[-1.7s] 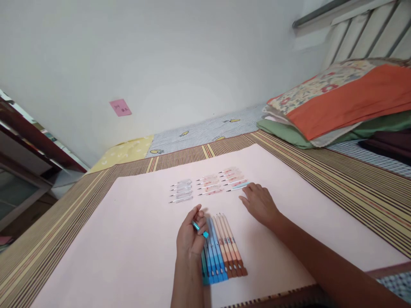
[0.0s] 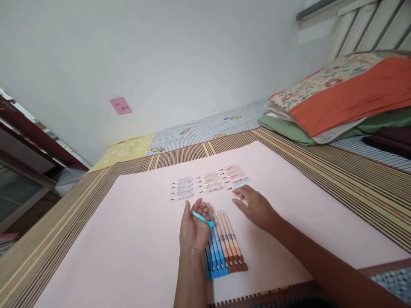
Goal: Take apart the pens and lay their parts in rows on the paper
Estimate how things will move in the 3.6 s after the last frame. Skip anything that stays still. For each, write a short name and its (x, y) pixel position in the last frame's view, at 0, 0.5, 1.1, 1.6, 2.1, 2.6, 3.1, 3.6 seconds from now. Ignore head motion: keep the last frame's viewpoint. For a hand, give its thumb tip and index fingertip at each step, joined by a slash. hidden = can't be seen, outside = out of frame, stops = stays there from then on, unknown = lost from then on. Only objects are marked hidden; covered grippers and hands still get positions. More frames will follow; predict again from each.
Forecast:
turquoise pen upper barrel: (203, 219) (214, 217) (244, 188) (241, 186) (240, 185) (240, 185) (245, 185) (245, 185)
left hand: (190, 201)/(200, 200) (207, 200)/(214, 197) (204, 198)/(213, 198) (205, 199)/(214, 198) (206, 199)/(213, 199) (206, 199)/(213, 199) (197, 199)/(203, 198) (194, 202)/(197, 199)
right hand: (235, 199)/(233, 196) (217, 218)/(216, 222) (251, 186)/(248, 189) (248, 183)/(245, 187) (247, 184)/(244, 186) (247, 183)/(244, 186) (259, 183)/(256, 184) (251, 195)/(246, 192)

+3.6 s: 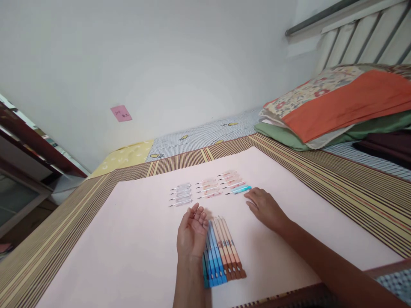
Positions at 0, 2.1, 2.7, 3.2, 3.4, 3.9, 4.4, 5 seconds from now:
turquoise pen: hidden (196, 265) (196, 265) (196, 265) (194, 262) (184, 270) (200, 261) (237, 240)
left hand: (193, 208)/(196, 205) outside outside (191, 240)/(186, 243) (195, 233)/(188, 236) (191, 239)/(186, 241) unknown
right hand: (249, 200)/(244, 198) (266, 287)/(254, 275) (248, 273)/(238, 264) (251, 260)/(244, 250) (251, 260)/(244, 251) (251, 262)/(243, 254) (263, 271)/(253, 261) (231, 217)/(231, 220)

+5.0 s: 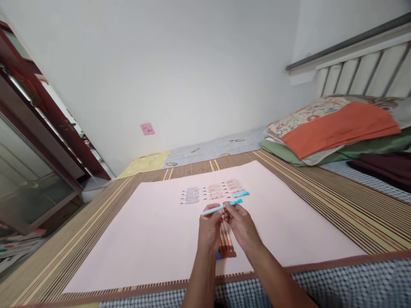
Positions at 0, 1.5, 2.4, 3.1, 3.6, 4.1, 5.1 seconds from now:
turquoise pen: (223, 207) (226, 201) (226, 201) (216, 207) (210, 211) (208, 221) (215, 224)
left hand: (223, 210)/(218, 206) (212, 200)/(219, 210) (213, 203)/(214, 212) (206, 201)/(212, 210) (201, 200)/(202, 217) (204, 200)/(203, 213) (218, 206)/(218, 205)
right hand: (225, 204)/(227, 210) (224, 202)/(227, 211) (228, 201)/(227, 203) (214, 211)/(214, 220) (206, 217)/(214, 228) (216, 209)/(219, 213) (249, 193)/(247, 192)

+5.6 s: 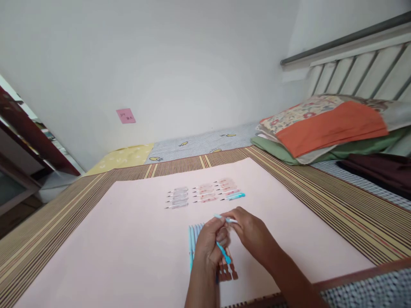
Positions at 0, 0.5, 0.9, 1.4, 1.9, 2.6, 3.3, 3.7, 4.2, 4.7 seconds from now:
turquoise pen: (223, 252) (212, 242) stops
pale blue pen lower barrel: (223, 218) (237, 200) stops
white pen refill: (234, 222) hidden hidden hidden (252, 199) (243, 206) (234, 202) stops
left hand: (225, 216)/(224, 223) (209, 210)/(210, 212) (210, 210)/(211, 212) (211, 210)/(211, 212) (209, 210)/(210, 210) stops
right hand: (236, 221)/(225, 217) (244, 199)/(242, 201) (244, 198)/(239, 199) (242, 197)/(239, 200) (249, 183)/(247, 194) (252, 202)/(252, 199) (247, 200)/(247, 204) (245, 200)/(246, 203) (239, 200)/(240, 204) (241, 200)/(242, 204)

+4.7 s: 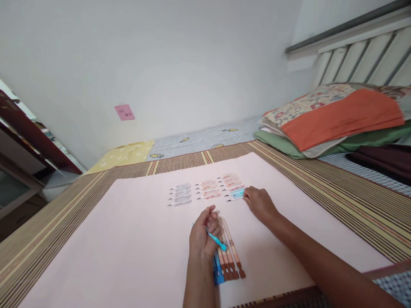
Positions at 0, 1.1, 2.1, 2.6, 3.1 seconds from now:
turquoise pen: (217, 240) (247, 200) (243, 197) stops
left hand: (211, 206)/(214, 207) (196, 203)/(203, 200) (200, 205)/(205, 202) stops
right hand: (246, 196)/(247, 200) (253, 201)/(250, 201) (250, 194)/(248, 198) (251, 195)/(248, 198) (261, 194)/(257, 193)

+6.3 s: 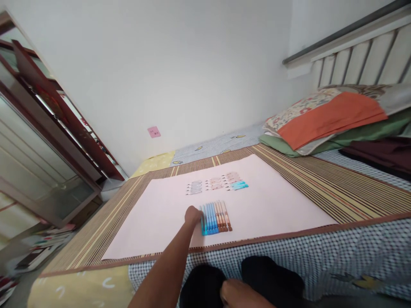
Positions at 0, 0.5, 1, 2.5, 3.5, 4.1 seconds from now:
turquoise pen: hidden (198, 213) (209, 198) (227, 191) (229, 192) (244, 191)
right hand: outside/(226, 307) (223, 303)/(222, 306) (216, 252)/(217, 266) (224, 190)/(227, 195) (225, 189)/(226, 193) (235, 187)/(238, 189)

